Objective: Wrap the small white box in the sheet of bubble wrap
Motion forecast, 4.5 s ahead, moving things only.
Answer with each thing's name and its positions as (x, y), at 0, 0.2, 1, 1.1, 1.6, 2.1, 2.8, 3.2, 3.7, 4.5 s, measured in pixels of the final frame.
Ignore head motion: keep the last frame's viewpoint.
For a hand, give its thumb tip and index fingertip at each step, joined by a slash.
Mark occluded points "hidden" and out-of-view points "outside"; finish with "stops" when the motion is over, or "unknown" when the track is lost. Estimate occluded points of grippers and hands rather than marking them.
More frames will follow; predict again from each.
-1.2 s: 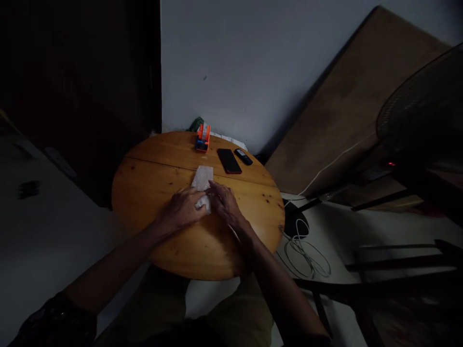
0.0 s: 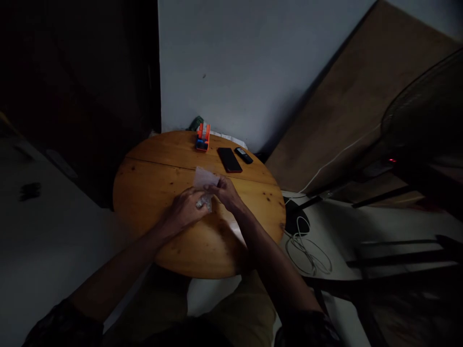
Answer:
sheet of bubble wrap: (205, 188) (206, 192) (201, 208) (199, 210) (202, 201) (203, 197) (203, 200) (203, 199) (198, 198) (198, 199)
left hand: (203, 204)/(209, 196) (203, 203)/(209, 195) (193, 209)/(204, 193) (191, 214)/(204, 196) (200, 201)/(201, 195) (202, 199)/(199, 178) (202, 201)/(196, 177) (201, 196)/(198, 177) (200, 194)/(198, 181) (199, 193)/(198, 181)
right hand: (205, 187)/(210, 184) (207, 191)/(213, 189) (206, 218)/(201, 203) (208, 215)/(201, 202) (205, 201)/(201, 201) (207, 193)/(205, 189) (209, 189)/(207, 192) (207, 189)/(207, 191) (202, 209)/(198, 200) (204, 214)/(197, 205)

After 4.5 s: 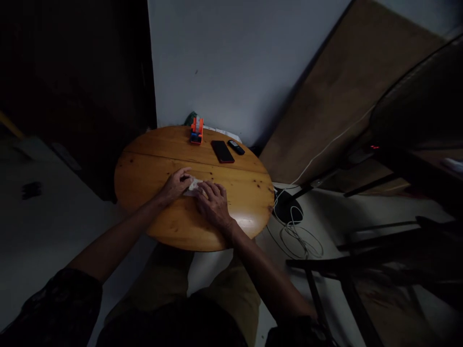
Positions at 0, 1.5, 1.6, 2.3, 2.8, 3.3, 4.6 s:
left hand: (194, 180)/(194, 170) (186, 175)/(183, 168) (186, 175)/(184, 169) (194, 182)/(193, 179) stops
right hand: (200, 199)/(193, 192) (217, 191)/(213, 189) (216, 191)/(213, 189) (202, 164)/(204, 173) (201, 179)/(197, 184) (199, 196)/(193, 189) (236, 265)/(230, 271)

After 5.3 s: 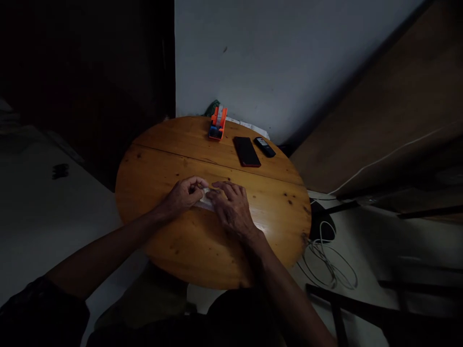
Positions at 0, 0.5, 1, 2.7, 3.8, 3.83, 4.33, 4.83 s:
small white box: (207, 197) (208, 197) (209, 195) (208, 208) stops
sheet of bubble wrap: (207, 198) (208, 199) (209, 196) (211, 196) (214, 194) (214, 194) (211, 187) (210, 189)
left hand: (205, 192)/(207, 187) (201, 190)/(205, 180) (204, 192)/(207, 184) (207, 197)/(211, 183) (206, 189)/(202, 176) (206, 191)/(203, 177) (183, 179)/(184, 168) (181, 177)/(184, 167)
right hand: (214, 201)/(204, 195) (218, 201)/(216, 195) (207, 203)/(209, 197) (235, 145)/(232, 149) (237, 186)/(237, 194) (237, 186)/(237, 193) (241, 190)/(245, 176) (241, 191)/(236, 185)

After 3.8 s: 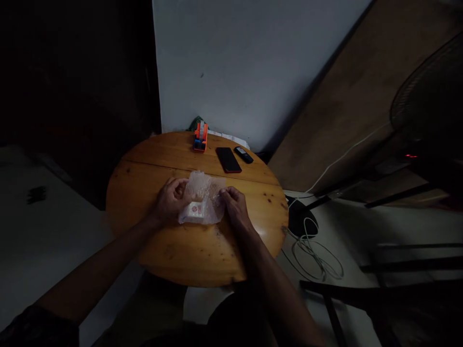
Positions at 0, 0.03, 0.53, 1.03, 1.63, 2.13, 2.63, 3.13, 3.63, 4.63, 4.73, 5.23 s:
small white box: (194, 210) (194, 210) (194, 210) (194, 210) (194, 210) (194, 210) (194, 210) (199, 208) (243, 199) (248, 199) stops
sheet of bubble wrap: (202, 199) (202, 199) (199, 193) (198, 196) (200, 195) (195, 209) stops
left hand: (194, 195)/(190, 183) (194, 196)/(191, 185) (172, 188)/(173, 178) (171, 187)/(172, 178) (189, 208)/(196, 199) (189, 245)/(198, 243) (189, 229)/(192, 194) (192, 227)/(192, 191) (193, 228)/(191, 193) (187, 224)/(185, 193) (188, 224)/(188, 196) (202, 245)/(204, 215)
right hand: (221, 190)/(222, 197) (221, 190)/(222, 196) (226, 193)/(228, 181) (226, 194)/(221, 190) (224, 195)/(220, 191) (224, 195)/(219, 191) (223, 190)/(217, 186) (206, 204)/(203, 191) (244, 202)/(245, 190) (199, 209)/(207, 193) (200, 208)/(206, 192) (222, 200)/(220, 188)

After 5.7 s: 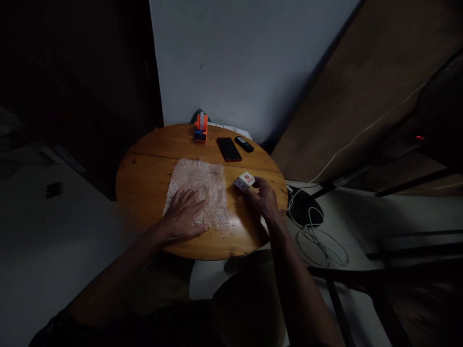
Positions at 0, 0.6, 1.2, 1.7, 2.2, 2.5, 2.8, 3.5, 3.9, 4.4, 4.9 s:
small white box: (245, 181) (204, 184) (198, 193) (197, 193) (196, 193) (198, 193) stops
sheet of bubble wrap: (198, 194) (198, 194) (198, 194) (198, 194) (198, 194) (195, 196) (195, 192) (199, 182) stops
left hand: (204, 227)/(206, 201) (188, 216)/(190, 194) (186, 216)/(187, 188) (185, 217)/(187, 189) (174, 225)/(183, 219) (179, 219)/(182, 223) (180, 211)/(181, 216) (196, 191)/(191, 183) (197, 186)/(193, 190) (196, 188)/(194, 191) (197, 189)/(200, 188)
right hand: (244, 187)/(247, 180) (204, 189)/(205, 180) (203, 202)/(202, 183) (201, 202)/(202, 183) (202, 203)/(202, 182) (203, 202)/(202, 183) (203, 197)/(203, 182) (211, 188)/(215, 191) (212, 188)/(218, 193) (213, 191)/(217, 193) (212, 193)/(213, 185)

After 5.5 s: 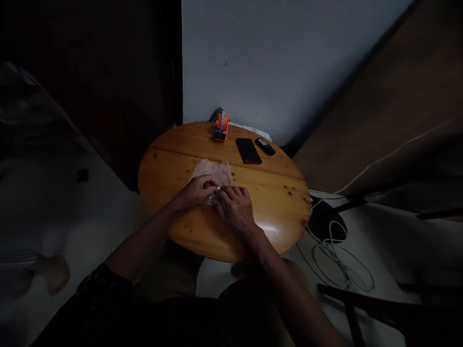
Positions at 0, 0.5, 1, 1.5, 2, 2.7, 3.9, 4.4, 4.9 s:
sheet of bubble wrap: (213, 179) (214, 180) (214, 178) (209, 179) (216, 179) (221, 182) (222, 183) (221, 177) (220, 183)
left hand: (216, 188)/(219, 187) (207, 186)/(207, 180) (203, 189)/(206, 181) (193, 191)/(186, 187) (204, 186)/(205, 185) (218, 195)/(220, 196) (220, 194)/(221, 195) (221, 194)/(224, 192) (216, 198)/(219, 174)
right hand: (216, 199)/(213, 193) (216, 199)/(213, 194) (218, 196)/(210, 191) (217, 196)/(211, 193) (215, 197)/(209, 193) (232, 192)/(224, 184) (227, 185)/(231, 181) (222, 185)/(224, 176) (224, 199)/(224, 175)

